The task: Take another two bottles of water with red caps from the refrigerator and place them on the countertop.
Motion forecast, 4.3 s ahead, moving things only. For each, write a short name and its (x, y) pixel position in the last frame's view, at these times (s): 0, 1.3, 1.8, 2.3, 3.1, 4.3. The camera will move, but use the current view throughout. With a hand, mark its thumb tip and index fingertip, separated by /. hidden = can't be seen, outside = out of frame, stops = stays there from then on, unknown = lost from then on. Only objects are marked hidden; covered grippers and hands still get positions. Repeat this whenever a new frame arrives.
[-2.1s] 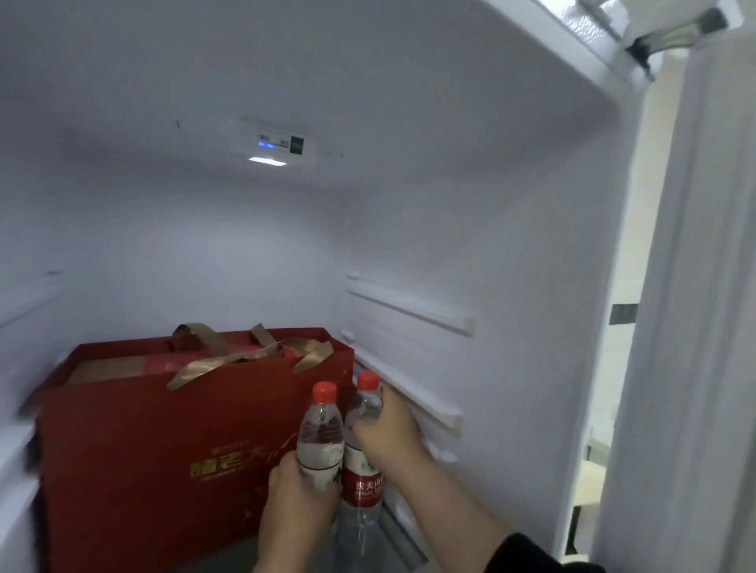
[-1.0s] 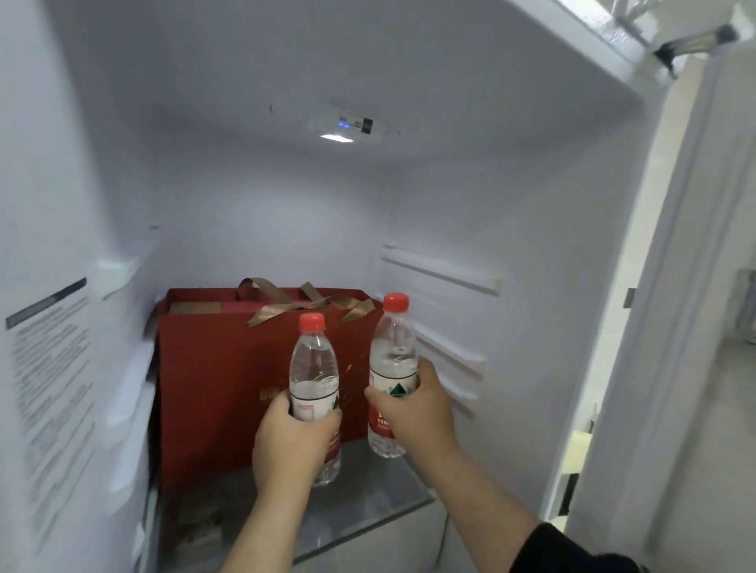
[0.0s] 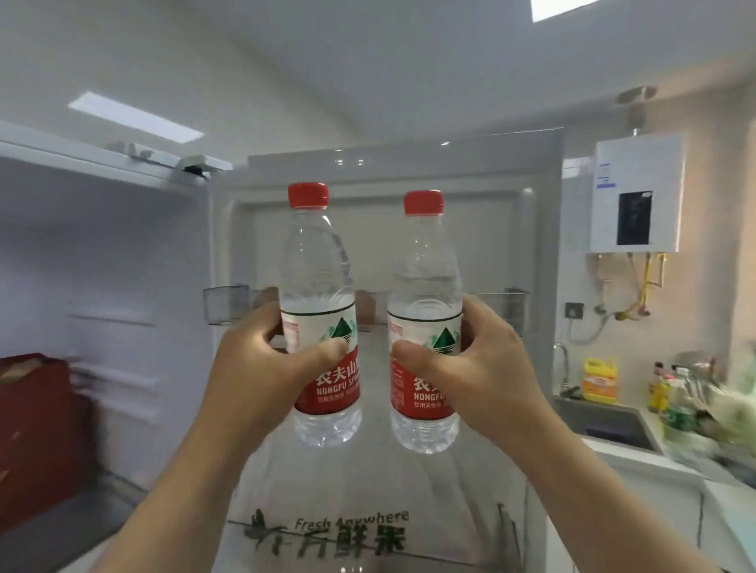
red-capped water bottle: (320, 317) outside outside outside outside outside
red-capped water bottle: (425, 323) outside outside outside outside outside
left hand: (343, 348)/(335, 308) outside outside outside outside outside
right hand: (398, 354)/(413, 312) outside outside outside outside outside

